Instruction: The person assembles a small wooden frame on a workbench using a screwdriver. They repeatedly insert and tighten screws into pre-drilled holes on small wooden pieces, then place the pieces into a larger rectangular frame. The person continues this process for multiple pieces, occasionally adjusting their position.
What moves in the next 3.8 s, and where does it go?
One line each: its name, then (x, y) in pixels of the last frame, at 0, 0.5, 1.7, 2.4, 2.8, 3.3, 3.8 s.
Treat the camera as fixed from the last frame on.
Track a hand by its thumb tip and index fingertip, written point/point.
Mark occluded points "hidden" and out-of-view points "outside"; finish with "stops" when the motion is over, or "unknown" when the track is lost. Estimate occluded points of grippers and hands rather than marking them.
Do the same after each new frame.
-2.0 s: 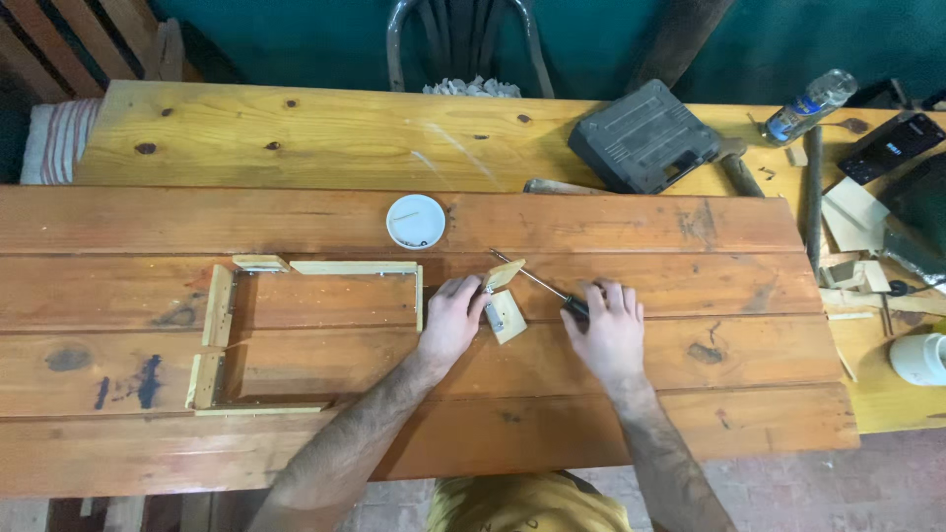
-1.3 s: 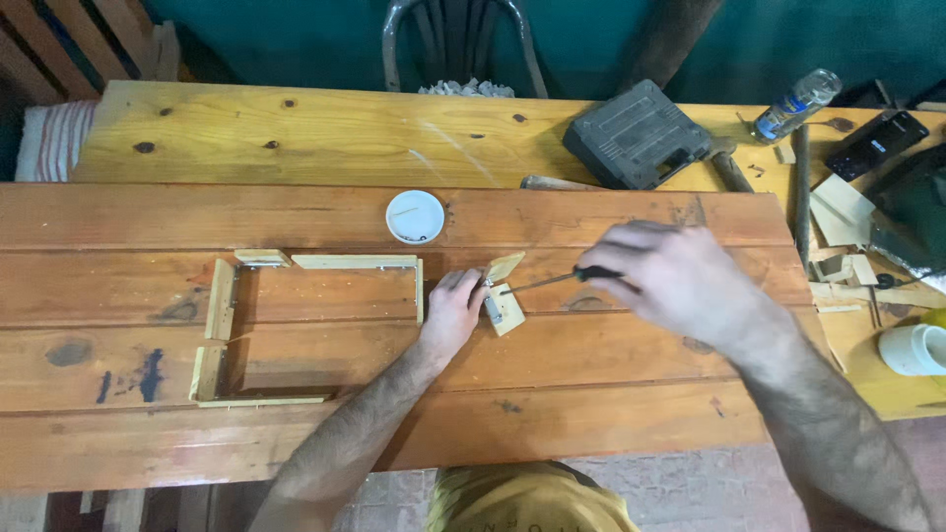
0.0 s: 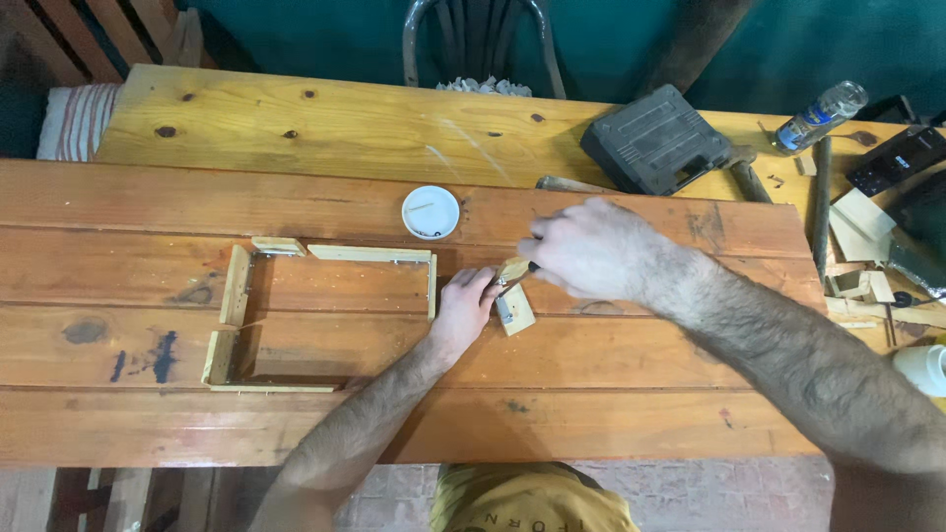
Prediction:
black-handled screwdriver: (529, 270) (522, 280) (520, 280) (516, 278) (519, 280) (514, 282) (546, 265)
right hand: (539, 275)/(546, 259) (538, 282)/(540, 263) (531, 281)/(547, 272) (532, 276)/(542, 261) (531, 277)/(543, 267) (543, 278)/(547, 280) (562, 273)/(569, 260)

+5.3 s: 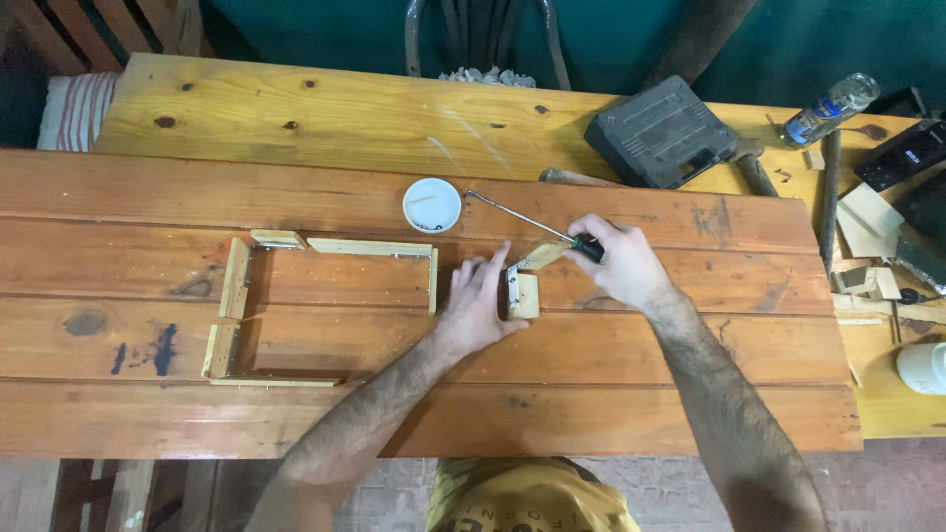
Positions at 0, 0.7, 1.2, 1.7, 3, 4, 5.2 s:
black-handled screwdriver: (542, 228) (559, 224) (563, 242) (553, 265) (576, 296) stops
wooden corner piece with metal bracket: (526, 273) (523, 253) (526, 255) stops
left hand: (523, 328)/(505, 242) (510, 292)/(482, 232) (502, 280)/(487, 248) (496, 276)/(495, 247) stops
right hand: (572, 257)/(570, 235) (577, 261)/(582, 233) (582, 283)/(586, 251) (572, 302)/(576, 274) (593, 318)/(594, 303) (596, 312)/(606, 304) (584, 314)/(596, 321)

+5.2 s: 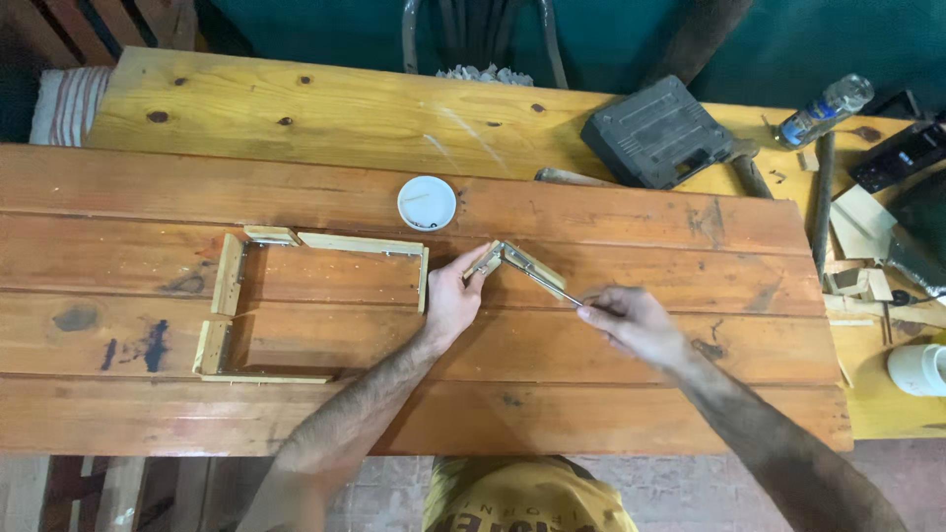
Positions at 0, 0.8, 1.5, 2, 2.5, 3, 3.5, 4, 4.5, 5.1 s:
black-handled screwdriver: (566, 296) (564, 307) (561, 305) (565, 303) (561, 303) (568, 307) (563, 295) (564, 300) (563, 315) (556, 313)
right hand: (577, 312)/(589, 319) (587, 334)/(578, 328) (583, 320)/(572, 313) (580, 323)/(576, 309) (577, 319)/(567, 316) (581, 307)/(574, 314) (588, 316)/(581, 316) (583, 309)/(573, 307) (584, 325)/(567, 316) (589, 333)/(570, 330)

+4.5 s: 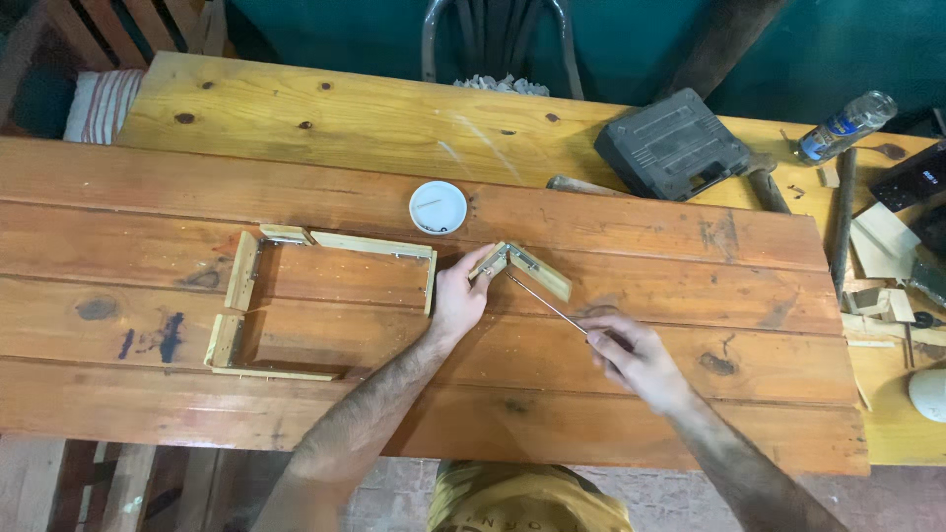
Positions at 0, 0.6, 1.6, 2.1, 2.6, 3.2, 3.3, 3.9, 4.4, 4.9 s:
black-handled screwdriver: (571, 322) (563, 320) (556, 326) (554, 324) (547, 325) (556, 321) (558, 318) (555, 314) (555, 308) (561, 301)
right hand: (591, 332)/(575, 323) (596, 342)/(577, 337) (565, 350)/(561, 331) (574, 346)/(575, 343) (564, 350)/(561, 348) (570, 349)/(580, 323) (582, 343)/(587, 321) (574, 329)/(577, 334) (574, 331)/(580, 312) (586, 323)/(594, 312)

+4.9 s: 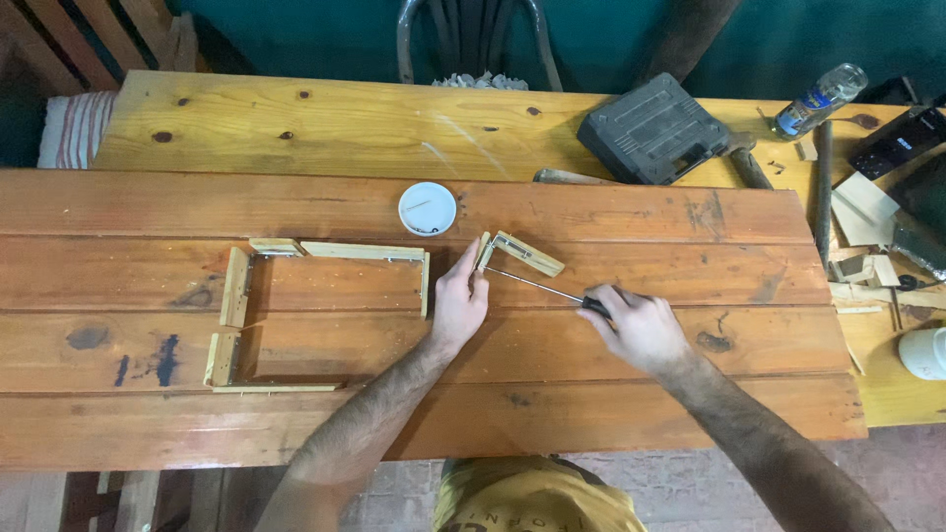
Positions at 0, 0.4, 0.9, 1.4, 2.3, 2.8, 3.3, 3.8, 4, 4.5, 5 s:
right hand: (584, 313)/(591, 301) (582, 317)/(588, 304) (582, 307)/(584, 305) (581, 297)/(584, 297) (578, 314)/(579, 289) (569, 319)/(572, 307) (564, 305)/(569, 311) (566, 312)/(575, 306) (569, 310)/(574, 301) (568, 299)/(573, 311) (565, 311)/(573, 302)

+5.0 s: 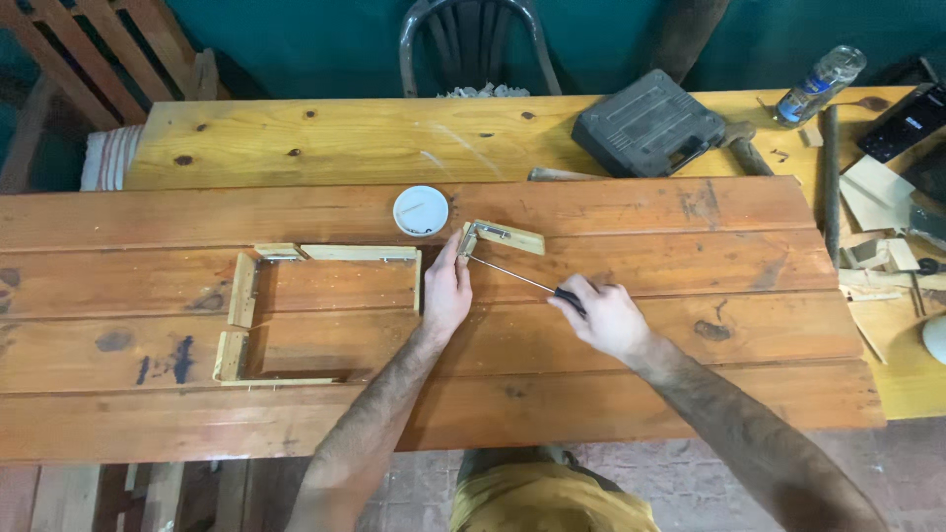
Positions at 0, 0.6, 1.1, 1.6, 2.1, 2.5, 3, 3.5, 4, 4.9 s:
black-handled screwdriver: (535, 285) (540, 287) (536, 280) (537, 283) (534, 281) (532, 278) (539, 279) (562, 222) (557, 221) (581, 213)
wooden corner piece with metal bracket: (494, 235) (496, 238) (496, 239) (494, 236) (488, 234) (488, 232) (491, 233) (500, 237) (510, 241) (509, 260)
left hand: (459, 258)/(461, 229) (460, 260)/(465, 230) (460, 260)/(466, 230) (457, 258)/(462, 228) (454, 258)/(457, 227) (455, 256)/(458, 226) (456, 256)/(460, 225) (464, 257)/(460, 232) (485, 262)/(473, 237) (489, 269)/(467, 233)
right hand: (555, 301)/(562, 292) (551, 301)/(557, 294) (559, 295)/(565, 290) (555, 281)/(557, 293) (548, 295)/(560, 294) (548, 276)/(550, 288) (561, 297)/(558, 283) (556, 262)/(568, 245) (543, 265)/(558, 251) (545, 268)/(567, 245)

